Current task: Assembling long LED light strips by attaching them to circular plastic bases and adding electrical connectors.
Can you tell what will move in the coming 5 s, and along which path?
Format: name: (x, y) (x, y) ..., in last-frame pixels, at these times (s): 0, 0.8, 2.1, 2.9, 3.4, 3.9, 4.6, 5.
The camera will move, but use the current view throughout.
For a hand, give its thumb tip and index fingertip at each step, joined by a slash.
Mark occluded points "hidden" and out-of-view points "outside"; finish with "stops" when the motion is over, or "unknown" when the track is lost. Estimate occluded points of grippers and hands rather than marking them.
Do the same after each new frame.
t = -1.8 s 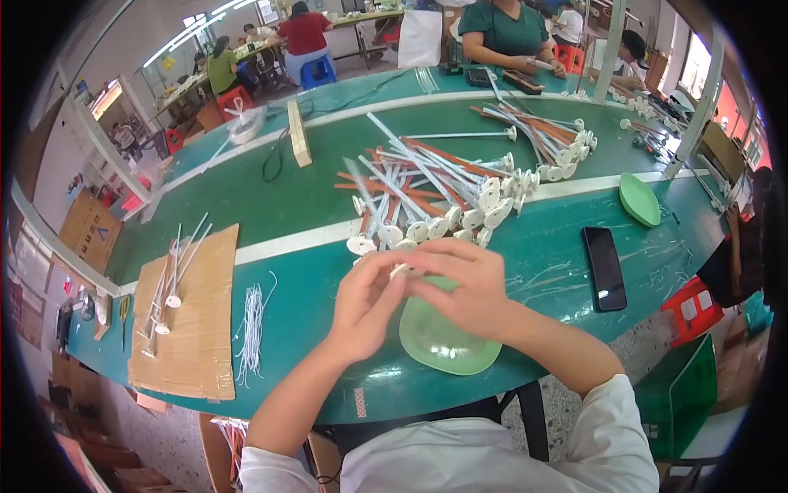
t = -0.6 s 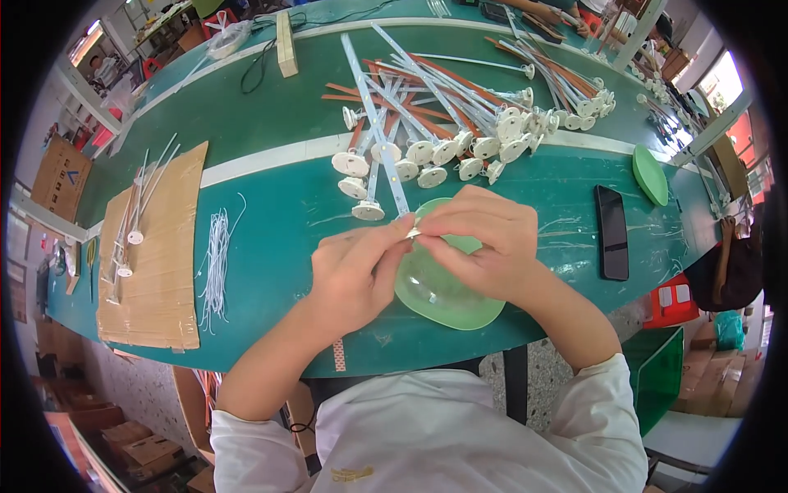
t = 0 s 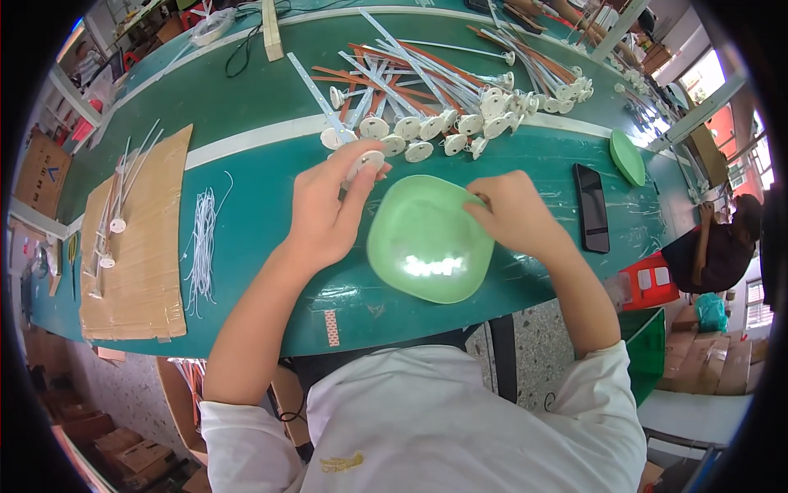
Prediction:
LED strip with round white base: (332, 117) (338, 117) (347, 124) (249, 221) (300, 203) (304, 187) (289, 131) (336, 144)
green plastic bowl: (430, 239) (389, 256) stops
left hand: (372, 168)/(379, 147) (365, 195)/(361, 166) (369, 220)/(363, 180) (335, 215)/(325, 166) (365, 225)/(357, 169) (309, 200)/(305, 162) (350, 192)/(348, 163) (347, 182)/(345, 159)
right hand: (470, 206)/(475, 199) (398, 226)/(390, 220) (404, 207)/(405, 201) (404, 228)/(409, 212) (415, 230)/(416, 207) (372, 236)/(373, 212) (375, 211)/(387, 197) (365, 227)/(375, 222)

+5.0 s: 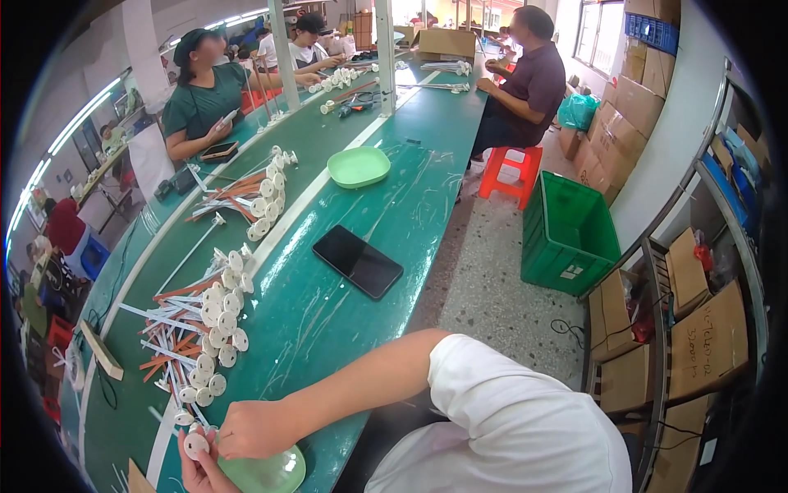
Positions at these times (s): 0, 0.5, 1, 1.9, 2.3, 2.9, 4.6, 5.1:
LED strip with round white base: (180, 433) (92, 440) outside outside stops
LED strip with round white base: hidden hidden hidden (165, 325) (165, 375) (155, 423) (203, 353) (209, 374)
left hand: (205, 446)/(195, 430) (136, 475)/(124, 459) unknown
right hand: (236, 460)/(238, 452) (232, 411)/(227, 409) (222, 398)/(223, 393) (197, 321)/(191, 315) (212, 385)/(195, 383) (216, 438)/(199, 438) (224, 318)/(229, 331) (221, 357)/(207, 343)

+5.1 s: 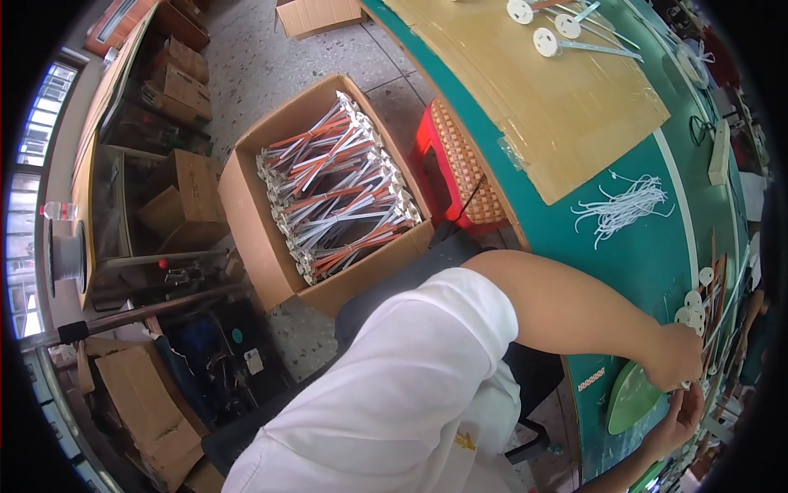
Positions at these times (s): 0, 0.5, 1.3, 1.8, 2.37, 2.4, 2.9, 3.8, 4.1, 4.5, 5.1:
LED strip with round white base: (689, 382) (687, 388) (680, 390) (682, 393) (682, 392) (682, 392) (732, 271) (716, 409) (719, 402) (763, 223) (738, 212)
left hand: (670, 384)/(672, 375) (677, 400)/(675, 389) (662, 396)/(665, 382) (666, 398)/(669, 387) (666, 404)/(671, 385) (668, 404)/(672, 383) (679, 382)/(695, 368) (671, 387)/(697, 370) (666, 382)/(693, 376) (701, 223)/(701, 215) (706, 210)/(706, 189)
right hand: (684, 394)/(695, 383) (687, 399)/(694, 383) (676, 401)/(678, 391) (673, 402)/(673, 393) (672, 403)/(672, 393) (672, 403)/(671, 392) (670, 406)/(674, 396) (674, 400)/(679, 404) (671, 392)/(678, 397) (669, 388)/(680, 387) (686, 371)/(690, 371)

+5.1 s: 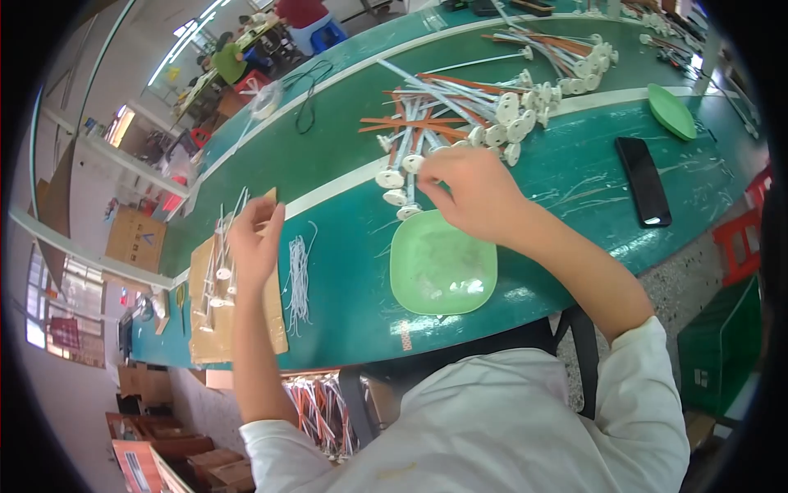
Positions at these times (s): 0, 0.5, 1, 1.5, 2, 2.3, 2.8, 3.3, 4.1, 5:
LED strip with round white base: hidden hidden (385, 150) (338, 204) (365, 175) (367, 174) (333, 168) (360, 168) (355, 172) (317, 198)
left hand: (287, 212)/(279, 205) (358, 197)/(359, 195) (366, 204)/(371, 220) (368, 288)/(405, 280) (378, 241)/(414, 229) (379, 237)/(413, 225) (402, 278)/(413, 235) (394, 267)/(426, 228) (400, 262)/(424, 230) (396, 236)/(397, 210)
right hand: (433, 189)/(432, 182) (395, 155)/(421, 141) (387, 190)/(390, 181) (410, 276)/(390, 261) (417, 236)/(400, 223) (415, 238)/(403, 230) (425, 258)/(416, 249) (438, 258)/(423, 251) (431, 255)/(421, 250) (453, 283)/(454, 279)

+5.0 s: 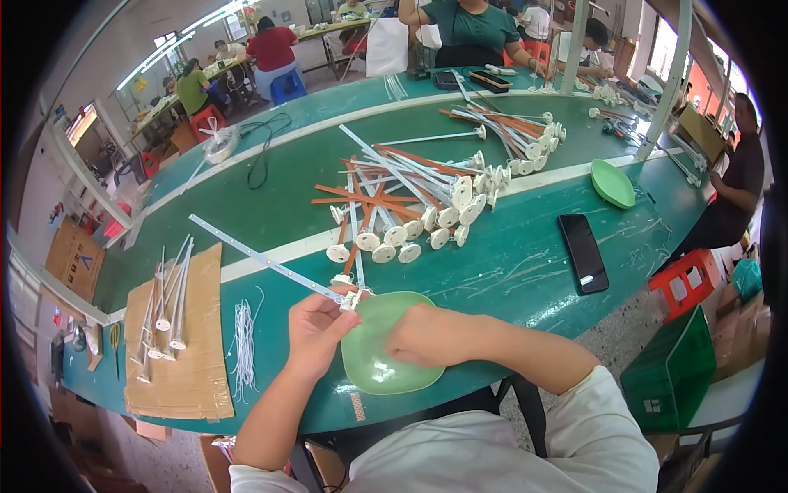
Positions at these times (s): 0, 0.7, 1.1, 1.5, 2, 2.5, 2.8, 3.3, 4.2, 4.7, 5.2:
LED strip with round white base: (277, 266) (278, 381) (276, 427) (299, 412) (318, 399) (319, 395) (303, 387) (195, 346) (174, 303) (178, 316) (178, 316)
left hand: (354, 312)/(355, 286) (304, 418)/(324, 361) (313, 451)/(327, 398) (343, 439)/(347, 382) (384, 416)/(368, 363) (402, 423)/(389, 368) (396, 418)/(384, 374) (277, 370)/(267, 343) (188, 348)/(175, 337) (285, 399)/(268, 390) (292, 393)/(275, 391)
right hand: (405, 356)/(405, 352) (387, 390)/(392, 377) (401, 416)/(407, 408) (412, 420)/(415, 419) (430, 401)/(432, 400) (432, 403)/(429, 400) (420, 410)/(420, 409) (473, 353)/(478, 348) (514, 311)/(520, 310) (499, 140)/(500, 109) (495, 139)/(501, 132)

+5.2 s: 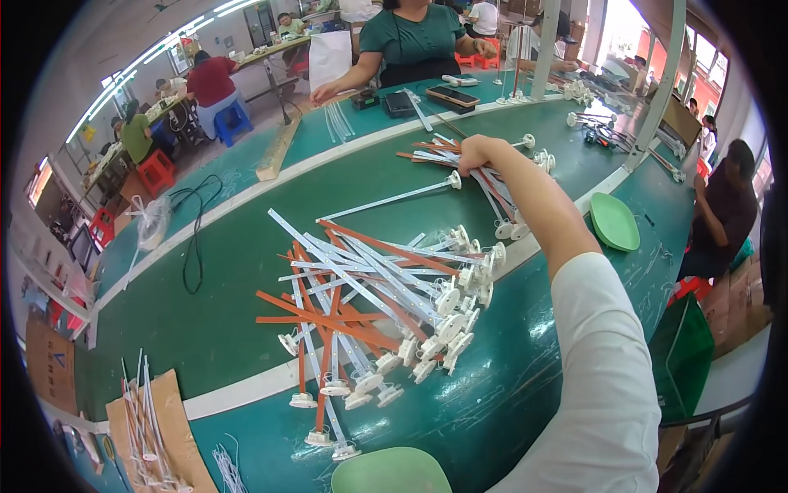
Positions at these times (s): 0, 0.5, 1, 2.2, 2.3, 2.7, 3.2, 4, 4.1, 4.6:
bundle of LED strips with white bases: (488, 173) (496, 167) (553, 128) (244, 294) (229, 306) (239, 326) (233, 333) stops
LED strip with round white base: hidden hidden hidden hidden hidden hidden hidden (289, 376) (289, 376) (288, 419)
left hand: outside outside outside outside outside outside outside (311, 400)/(301, 397) (289, 403)/(283, 399) outside
right hand: (465, 178)/(471, 165) (472, 162)/(476, 150) (534, 81)/(546, 61) (203, 276)/(213, 259) (199, 285)/(209, 271) (209, 306)/(229, 284) (408, 387)/(401, 378) (383, 447)/(384, 435) (383, 450)/(381, 439) (378, 443)/(383, 436)

